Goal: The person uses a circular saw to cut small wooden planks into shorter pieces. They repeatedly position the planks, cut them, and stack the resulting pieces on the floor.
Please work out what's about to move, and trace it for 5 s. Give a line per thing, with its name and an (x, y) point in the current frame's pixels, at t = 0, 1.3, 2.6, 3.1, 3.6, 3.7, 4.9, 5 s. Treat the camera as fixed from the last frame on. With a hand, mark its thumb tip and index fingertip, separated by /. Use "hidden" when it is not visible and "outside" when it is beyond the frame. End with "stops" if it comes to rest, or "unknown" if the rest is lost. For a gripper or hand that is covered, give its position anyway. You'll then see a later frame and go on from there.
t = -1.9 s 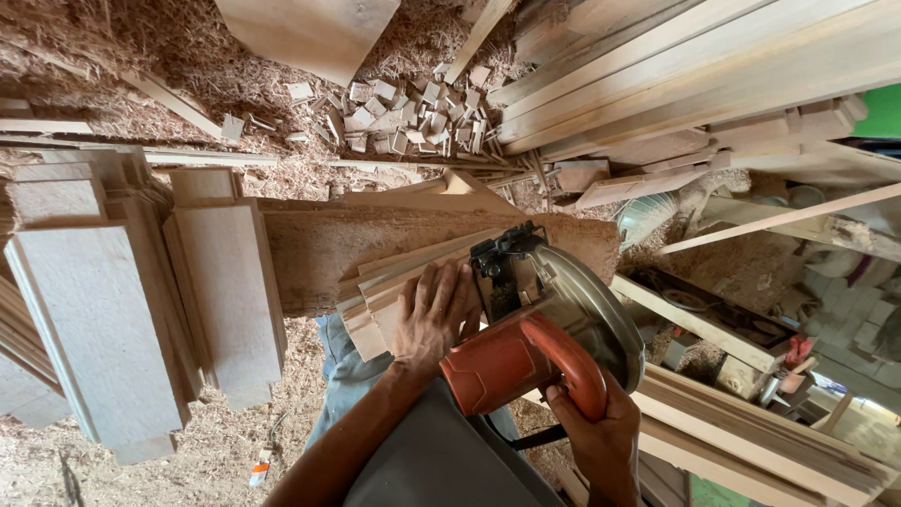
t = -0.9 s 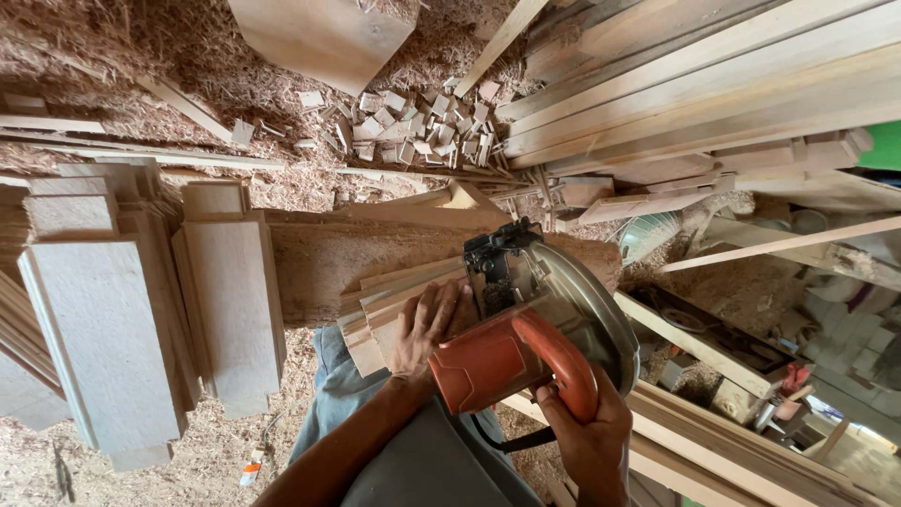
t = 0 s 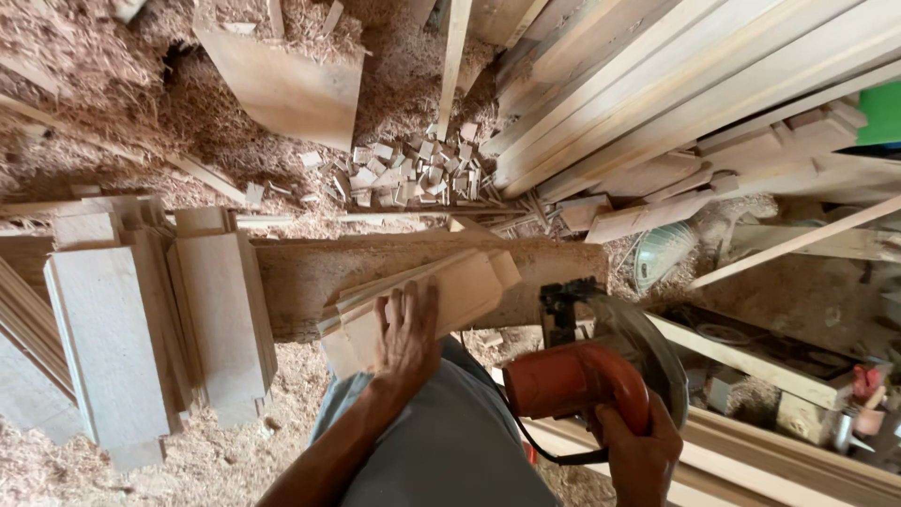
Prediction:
red circular saw: (598, 369) (512, 348) (507, 326) (490, 298) (567, 351) (601, 366) (650, 318) (648, 319)
left hand: (436, 337)/(428, 285) (458, 333)/(438, 286) (439, 337)/(440, 289) (455, 344)/(443, 289) (456, 323)/(435, 277) (459, 322)/(437, 275) (424, 337)/(428, 296) (418, 337)/(426, 293)
right hand: (604, 404)/(616, 387) (522, 400)/(525, 360) (517, 378)/(527, 347) (501, 346)/(510, 312) (587, 393)/(595, 362) (607, 404)/(619, 374) (595, 363)/(580, 319) (594, 363)/(579, 320)

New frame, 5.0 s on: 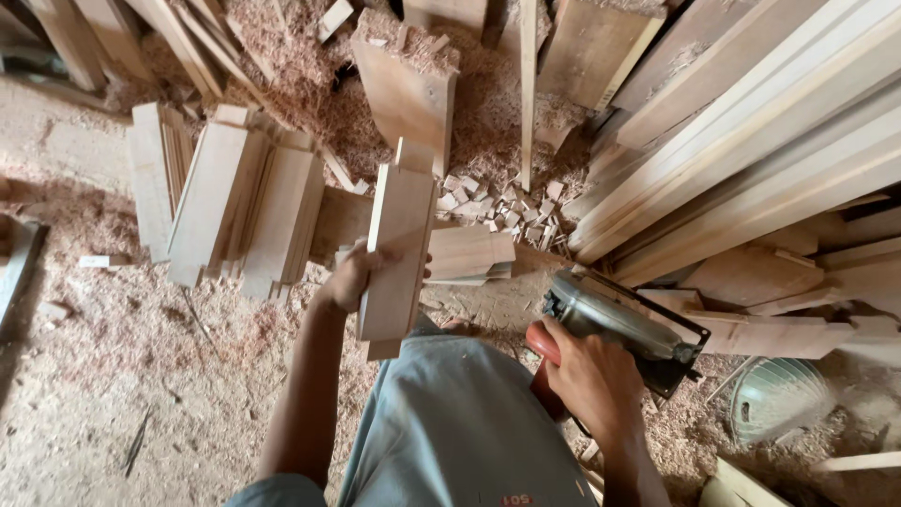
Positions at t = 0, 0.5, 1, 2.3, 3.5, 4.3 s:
red circular saw: (617, 334) (616, 335) (621, 330) (569, 359) (488, 317) (487, 301)
short wooden plank with tenon ends: (397, 251) (428, 255) (424, 273) (425, 259) (417, 279) (428, 290)
left hand: (389, 259)/(417, 241) (435, 288)/(432, 223) (418, 297)/(434, 240) (441, 288)/(435, 228) (452, 296)/(448, 255) (452, 302)/(454, 263)
right hand: (549, 359)/(547, 314) (549, 361)/(543, 316) (555, 351)/(550, 309) (550, 386)/(573, 365) (475, 354)/(499, 337) (474, 339)/(501, 317)

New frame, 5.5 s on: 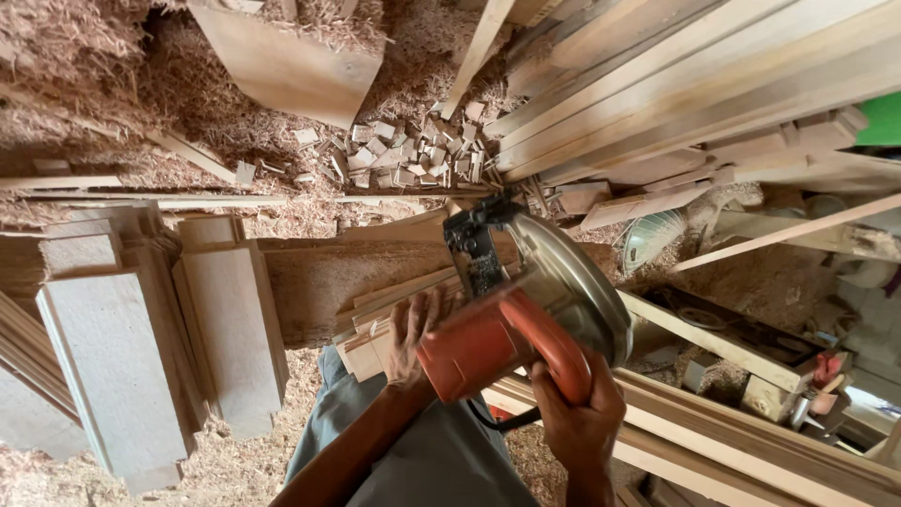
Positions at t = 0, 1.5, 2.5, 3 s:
red circular saw: (527, 310) (544, 352) (541, 347) (534, 338)
left hand: (459, 338)/(460, 296) (473, 326)/(463, 290) (475, 324)/(466, 292) (464, 325)/(465, 293)
right hand: (542, 370)/(556, 343) (550, 403)/(556, 369) (550, 403)/(561, 369) (546, 394)/(558, 355)

